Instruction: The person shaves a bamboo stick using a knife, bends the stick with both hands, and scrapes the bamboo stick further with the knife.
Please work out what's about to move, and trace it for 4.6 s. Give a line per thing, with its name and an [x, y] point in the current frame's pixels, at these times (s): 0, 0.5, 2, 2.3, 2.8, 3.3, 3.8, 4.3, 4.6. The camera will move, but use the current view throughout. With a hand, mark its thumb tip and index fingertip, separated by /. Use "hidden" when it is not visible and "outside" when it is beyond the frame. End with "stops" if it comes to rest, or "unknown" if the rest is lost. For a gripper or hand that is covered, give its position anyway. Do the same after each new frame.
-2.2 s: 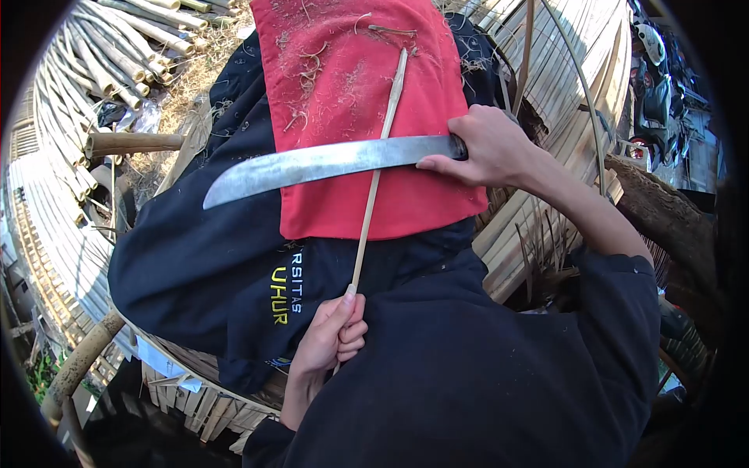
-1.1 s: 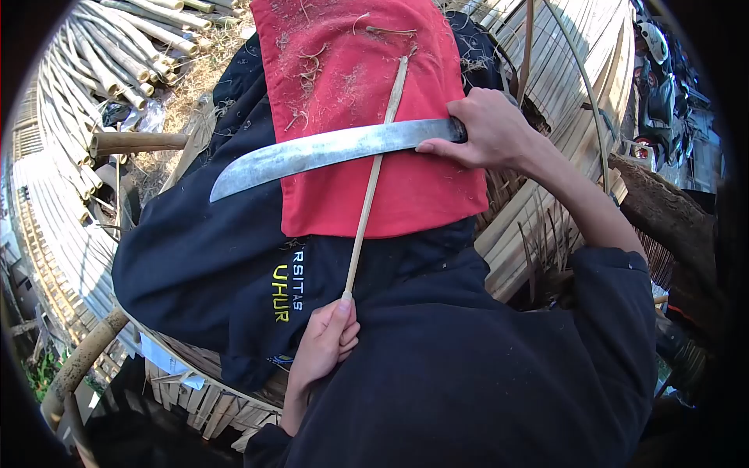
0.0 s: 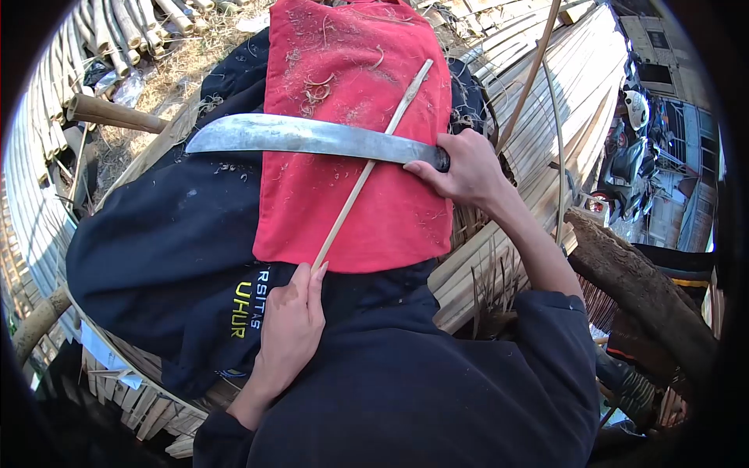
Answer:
large knife with black handle: [334, 139] [322, 150] [357, 96] [334, 126] [354, 109] [360, 108] [337, 241] [327, 234] [327, 234]
thin bamboo stick: [325, 248] [327, 263] [331, 285] [326, 288] [322, 290] [149, 313] [111, 220] [112, 146] [90, 83]
left hand: [319, 272]/[311, 290] [324, 290]/[318, 305] [327, 306]/[328, 338] [326, 312]/[326, 342] [320, 313]/[316, 344] [175, 355]/[197, 375] [123, 286]/[152, 303] [115, 196]/[124, 195] [83, 113]/[81, 119]
right hand: [406, 160]/[446, 160] [398, 178]/[443, 170] [416, 147]/[455, 163] [410, 169]/[450, 172] [416, 162]/[456, 174] [425, 162]/[449, 172] [400, 263]/[437, 231] outside outside

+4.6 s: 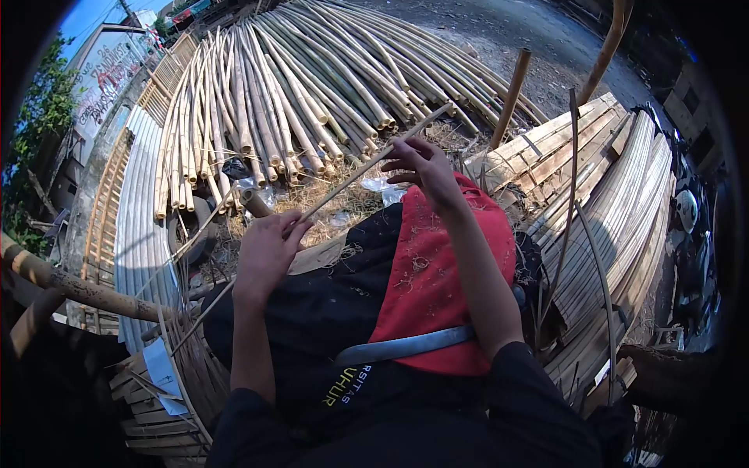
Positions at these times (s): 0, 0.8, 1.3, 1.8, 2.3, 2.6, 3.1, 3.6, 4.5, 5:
thin bamboo stick: [314, 209] [255, 218] [256, 217] [304, 190] [311, 193] [320, 190] [349, 182] [354, 194] [323, 197] [270, 207]
left hand: [309, 224]/[298, 223] [265, 204]/[274, 196] [267, 206]/[273, 196] [253, 208]/[259, 200] [255, 213]/[262, 202] [249, 215]/[256, 205] [247, 222]/[253, 210] [247, 222]/[254, 212] [258, 214]/[265, 204] [256, 204]/[262, 192]
right hand: [399, 139]/[388, 145] [409, 168]/[404, 166] [425, 163]/[416, 158] [460, 154]/[406, 154] [466, 154]/[410, 143] [465, 153]/[407, 141] [484, 156]/[413, 136] [486, 164]/[421, 144] [439, 169]/[425, 153] [429, 173]/[421, 176]

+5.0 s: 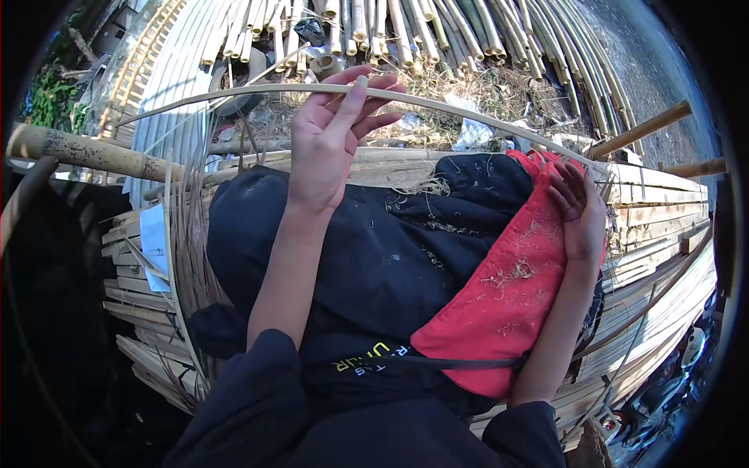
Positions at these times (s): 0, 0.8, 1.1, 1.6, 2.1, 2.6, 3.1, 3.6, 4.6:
thin bamboo stick: [369, 92] [293, 59] [285, 78] [283, 94] [229, 78] [227, 73] [243, 78] [262, 89] [306, 87]
left hand: [358, 83]/[373, 67] [329, 74]/[339, 59] [254, 69]/[267, 53] [203, 83]/[216, 63] [203, 83]/[221, 61] [215, 78]/[235, 56] [220, 80]/[243, 65] [225, 81]/[239, 79] [322, 84]/[337, 81]
right hand: [589, 171]/[572, 160] [521, 176]/[527, 156] [510, 180]/[520, 152] [516, 181]/[519, 163] [523, 178]/[522, 161] [538, 170]/[538, 154] [535, 172]/[535, 155] [530, 174]/[532, 156] [520, 180]/[521, 169]

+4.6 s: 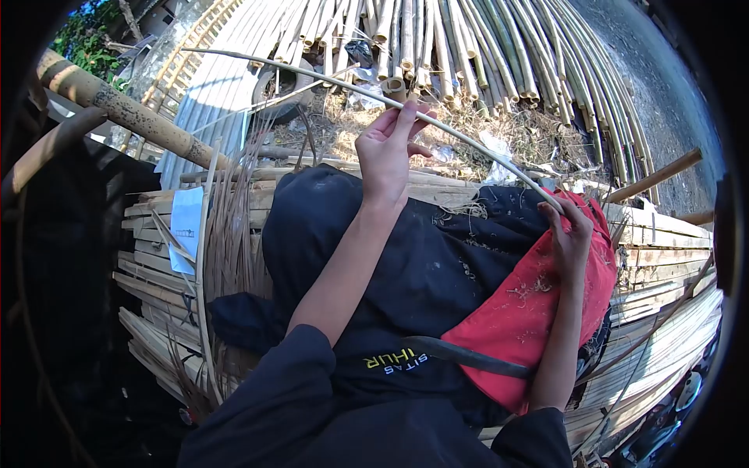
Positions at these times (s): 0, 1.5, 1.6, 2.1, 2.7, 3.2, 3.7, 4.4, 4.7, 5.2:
large knife with black handle: [475, 359] [475, 359] [475, 359] [475, 359] [475, 359] [475, 359] [475, 359] [475, 359] [475, 359] [493, 356]
thin bamboo stick: [392, 103] [390, 108] [387, 110] [409, 104] [437, 120] [484, 142] [565, 226] [566, 272] [564, 247] [580, 259]
left hand: [413, 104]/[421, 104] [506, 184]/[506, 174] [511, 193]/[511, 183] [479, 153]/[482, 147] [369, 89]/[383, 88] [355, 94]/[369, 90] [383, 117]/[372, 110] [472, 198]/[478, 173] [413, 202]/[412, 193] [438, 296]/[449, 292]
right hand: [548, 206]/[549, 197] [544, 205]/[526, 235] [541, 206]/[523, 236] [546, 209]/[533, 253] [633, 239]/[620, 268] [661, 261]/[646, 270] [672, 350]/[675, 341] [665, 425]/[668, 413] unknown

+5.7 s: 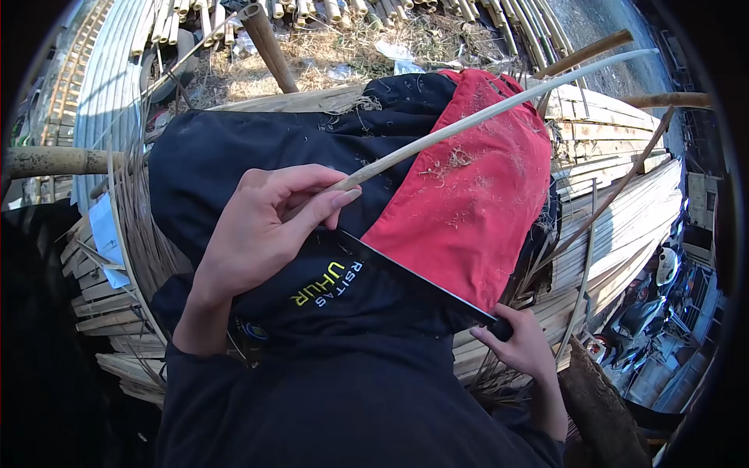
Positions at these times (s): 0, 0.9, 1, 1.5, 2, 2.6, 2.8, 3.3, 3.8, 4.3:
large knife with black handle: [431, 284] [552, 168] [555, 175] [509, 187] [534, 184] [498, 180] [496, 178] [528, 177] [517, 175] [503, 181]
thin bamboo stick: [474, 121] [504, 188] [497, 196] [512, 199] [517, 197] [508, 205] [505, 206] [520, 200] [516, 201] [510, 203]
left hand: [337, 195]/[350, 188] [444, 215]/[441, 223] [424, 230]/[413, 242] [473, 217]/[459, 232] [466, 220]/[456, 229] [464, 225]/[456, 232] [468, 226]/[462, 233] [472, 222]/[465, 229] [478, 220]/[468, 232] [484, 219]/[470, 235]
right hand: [482, 332]/[494, 330] [558, 204]/[539, 224] [561, 203]/[541, 223] [536, 225]/[522, 249] [544, 213]/[529, 232] [535, 218]/[523, 237] [532, 222]/[520, 249] [538, 217]/[524, 246] [537, 214]/[524, 240] [532, 216]/[519, 243]

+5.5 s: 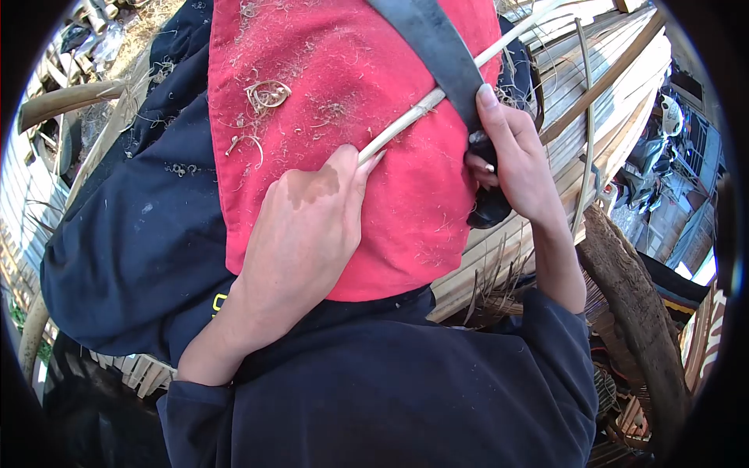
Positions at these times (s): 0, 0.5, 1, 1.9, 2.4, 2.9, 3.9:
large knife with black handle: [435, 41] [456, 41] [429, 45] [431, 58] [461, 58] [456, 58] [473, 62]
left hand: [362, 172]/[348, 183] [367, 168]/[354, 183] [366, 166]/[353, 181] [374, 157]/[356, 174] [376, 149]/[360, 166] [348, 176]/[337, 210] [364, 142]/[353, 187]

